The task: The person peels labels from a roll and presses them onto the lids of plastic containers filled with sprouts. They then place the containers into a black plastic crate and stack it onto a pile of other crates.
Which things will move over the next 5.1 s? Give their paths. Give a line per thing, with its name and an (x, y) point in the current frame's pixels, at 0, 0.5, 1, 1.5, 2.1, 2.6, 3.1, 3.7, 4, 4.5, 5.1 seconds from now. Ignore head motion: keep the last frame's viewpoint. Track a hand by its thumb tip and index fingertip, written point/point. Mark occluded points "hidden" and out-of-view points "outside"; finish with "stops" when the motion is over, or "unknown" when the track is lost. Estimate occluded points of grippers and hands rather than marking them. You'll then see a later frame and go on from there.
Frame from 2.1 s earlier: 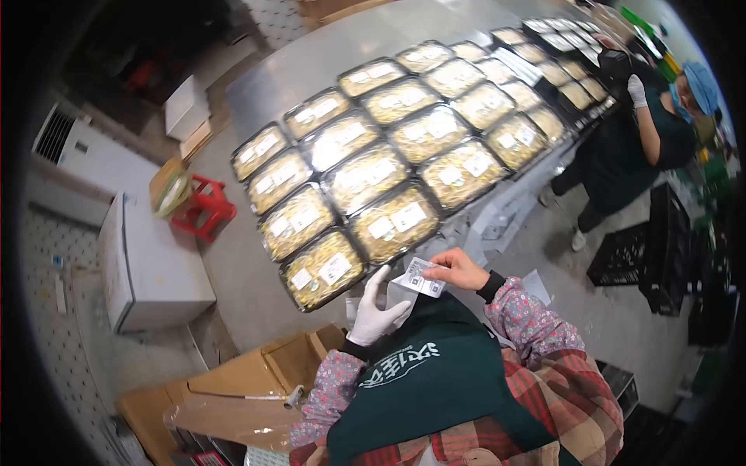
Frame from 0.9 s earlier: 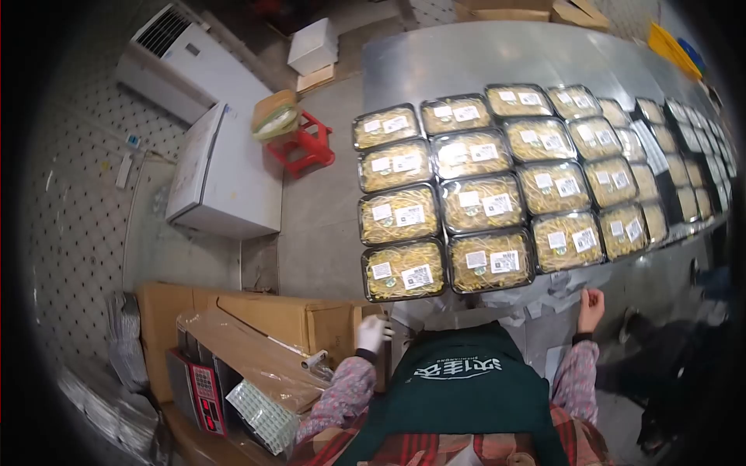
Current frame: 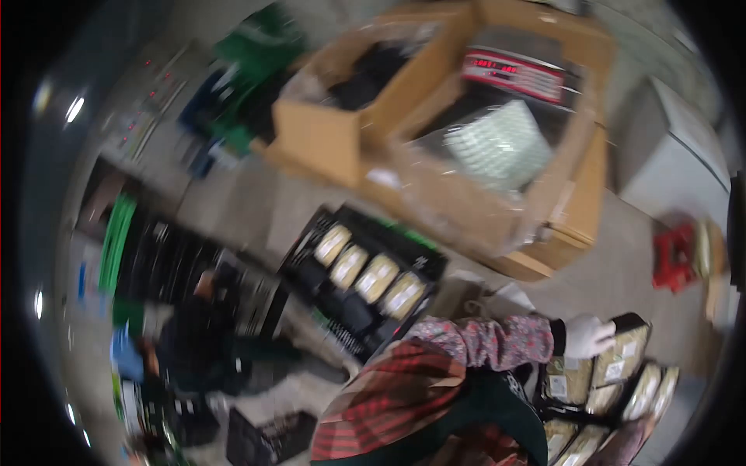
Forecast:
black plastic crate: (361, 283) (361, 283) (361, 283) (361, 283) (361, 283) (352, 279) (354, 282) (349, 285) (307, 292) (226, 309) (188, 295)
black sprout container: (567, 376) (509, 372) (350, 305) (325, 247) stops
black sprout container: (619, 352) (550, 328) (359, 277) (341, 259) stops
black sprout container: (642, 391) (643, 397) (471, 362) (365, 283) (379, 280) stops
black sprout container: (666, 391) (675, 388) (468, 303) (380, 298) (391, 312) (411, 307) stops
left hand: (607, 343)/(602, 336) (521, 330)/(520, 326) (332, 278)/(328, 281) (320, 286)/(320, 278) (345, 302)/(342, 299) (331, 295)/(326, 301) (312, 302)/(303, 303) (300, 309)/(302, 312) (265, 323)/(266, 325) (204, 338)/(205, 344) (186, 305)/(188, 307)
right hand: (668, 402)/(670, 405) (681, 399)/(687, 397) (483, 317)/(491, 323) (346, 310)/(350, 302) (393, 296)/(395, 288) (379, 249)/(379, 244) (395, 254)/(399, 251) (376, 255)/(385, 255) (336, 270)/(345, 268) (218, 262)/(224, 256) (173, 261)/(174, 257)

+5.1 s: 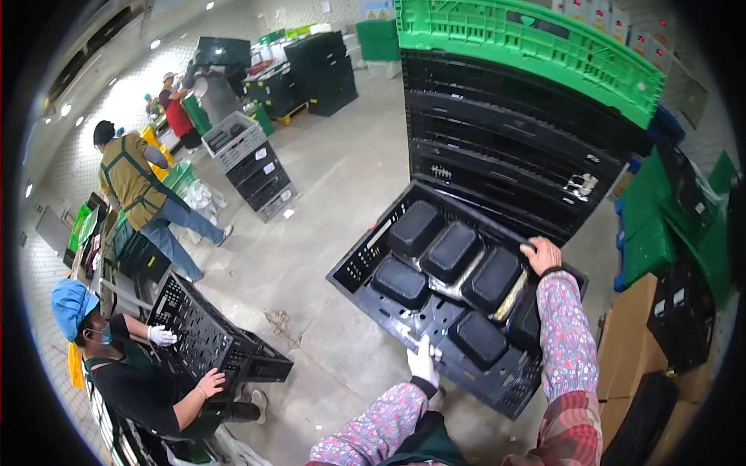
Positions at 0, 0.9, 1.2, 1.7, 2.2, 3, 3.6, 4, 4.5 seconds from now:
black plastic crate: (449, 291) (451, 275) (449, 276) (464, 283) (464, 306) stops
left hand: (425, 337)/(421, 344) (424, 306)/(425, 308) (425, 313)/(427, 317) (423, 308)/(424, 318) (479, 389)/(473, 389) outside outside outside outside
right hand: (525, 251)/(532, 245) (525, 333)/(527, 330) (526, 340)/(531, 340) (545, 381)/(545, 378) outside outside outside outside outside

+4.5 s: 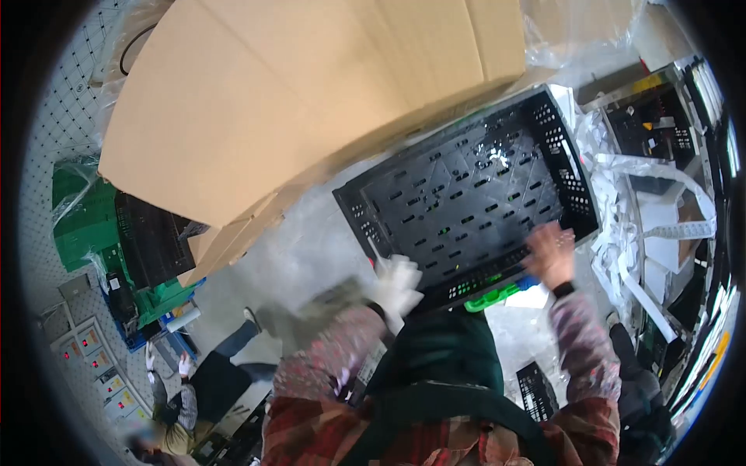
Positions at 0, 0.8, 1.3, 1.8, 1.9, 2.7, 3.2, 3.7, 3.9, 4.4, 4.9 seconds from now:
black folding plastic crate: (466, 207) (429, 175) (459, 182) (489, 184) (471, 195) stops
black sprout container: hidden hidden hidden hidden hidden hidden (588, 255) (399, 219) (394, 212) stops
black sprout container: hidden hidden hidden hidden hidden hidden (590, 185) (454, 187) stops
black sprout container: hidden hidden (729, 265) (729, 265) (729, 265) (719, 276) (692, 243) (495, 164) stops
black sprout container: hidden hidden hidden hidden hidden (729, 257) (661, 178) (525, 148) (501, 143) stops
left hand: (420, 298)/(419, 282) (406, 254)/(398, 253) (574, 229)/(548, 210) (625, 175)/(606, 159) (679, 159)/(665, 138) unknown
right hand: (530, 259)/(534, 239) (594, 350)/(597, 342) (561, 404)/(559, 402) (697, 325)/(695, 321) (720, 317)/(720, 314) unknown

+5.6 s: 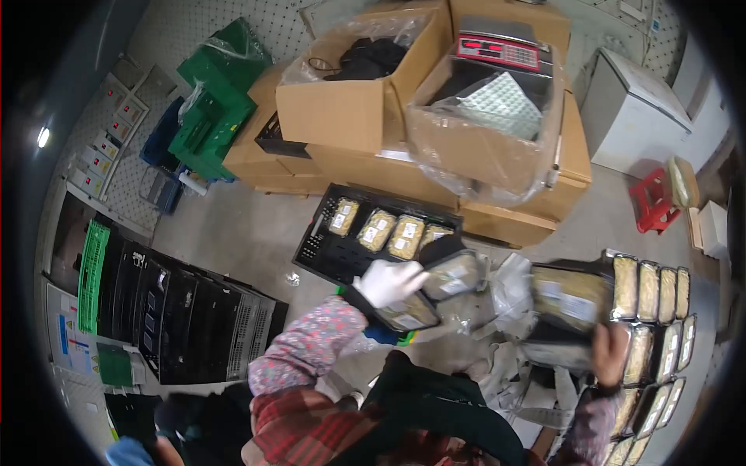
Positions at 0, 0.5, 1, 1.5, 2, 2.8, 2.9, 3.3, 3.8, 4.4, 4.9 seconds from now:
black sprout container: (403, 310) (328, 204) (334, 211) stops
black sprout container: (451, 275) (351, 210) (354, 213) (363, 218) stops
black sprout container: (557, 347) (390, 220) (379, 229) stops
black sprout container: (569, 296) (419, 225) (424, 239) (422, 238) stops
black sprout container: hidden hidden hidden hidden hidden (657, 414) (655, 410) (644, 405) (644, 400) (294, 269) (292, 258)
black sprout container: hidden hidden hidden hidden hidden (681, 408) (679, 405) (668, 402) (682, 359) (372, 288) (334, 285)
left hand: (418, 280)/(416, 276) (331, 230)/(337, 221) (351, 220)/(342, 227) (357, 226)/(364, 246) (358, 242)/(366, 255) (575, 306)/(576, 296) (603, 333)/(603, 327) (588, 354)/(590, 352) (543, 362)/(544, 307) (300, 268)/(291, 250) (300, 299)/(295, 286)
right hand: (599, 331)/(600, 333) (400, 245)/(405, 244) (421, 262)/(428, 271) (423, 250)/(418, 259) (442, 251)/(432, 263) (650, 443)/(652, 442) (649, 437)/(643, 444) (655, 418)/(660, 423) (693, 375)/(703, 366) (381, 265)/(392, 259) (422, 331)/(426, 323)

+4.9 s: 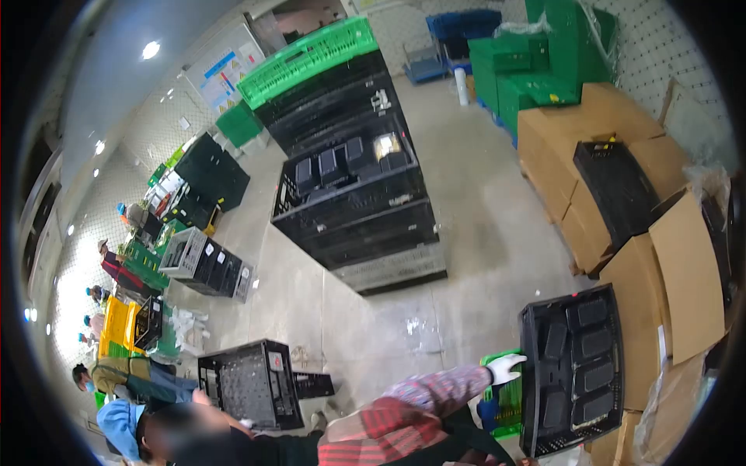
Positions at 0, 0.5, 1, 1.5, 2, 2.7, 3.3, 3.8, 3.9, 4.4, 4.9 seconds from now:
black plastic crate: (347, 178) (347, 178) (347, 178) (347, 178) (347, 177) (442, 171) (369, 171) (352, 180) (351, 182) (352, 185) (358, 190)
black sprout container: hidden (376, 157) (398, 170) (393, 146) stops
left hand: (518, 375)/(525, 359) (372, 173)/(347, 168) (392, 165)/(377, 163) (341, 122)/(332, 117) (282, 201)/(278, 205) (348, 180)/(345, 174) (292, 187)/(291, 183) (283, 194)/(282, 198) (283, 198)/(284, 199) (283, 198)/(278, 198) (280, 206)/(276, 203)
right hand: (515, 462)/(522, 458) (545, 388)/(547, 387) (461, 226)/(462, 226) (423, 159)/(425, 160) (410, 149)/(408, 140) (567, 143)/(561, 134) (460, 140)/(460, 129) (411, 142)/(412, 133) (411, 147)/(411, 139) (409, 149)/(406, 134) (408, 149)/(413, 139)

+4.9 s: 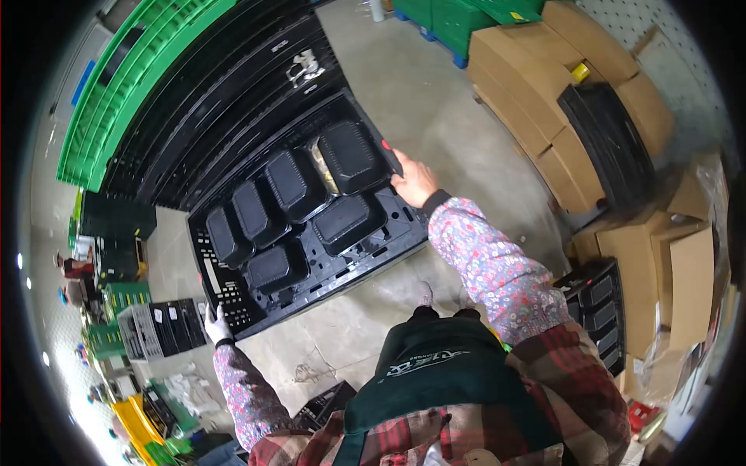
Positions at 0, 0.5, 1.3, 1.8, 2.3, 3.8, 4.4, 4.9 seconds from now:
black folding plastic crate: (594, 315) (594, 315) (592, 333) (599, 318) (571, 459) (273, 316) (368, 289) (465, 223)
black plastic crate: (305, 221) (275, 222) (275, 222) (275, 222) (275, 222) hidden hidden hidden
left hand: (218, 306)/(210, 301) (255, 287)/(230, 277) (574, 289)/(571, 282) (589, 278)/(584, 269) outside (173, 386)/(150, 369) (315, 365)/(295, 351) (564, 388)/(583, 373)
right hand: (396, 176)/(397, 150) (532, 220)/(523, 218) (587, 389)/(581, 395) (594, 401)/(596, 398) unknown

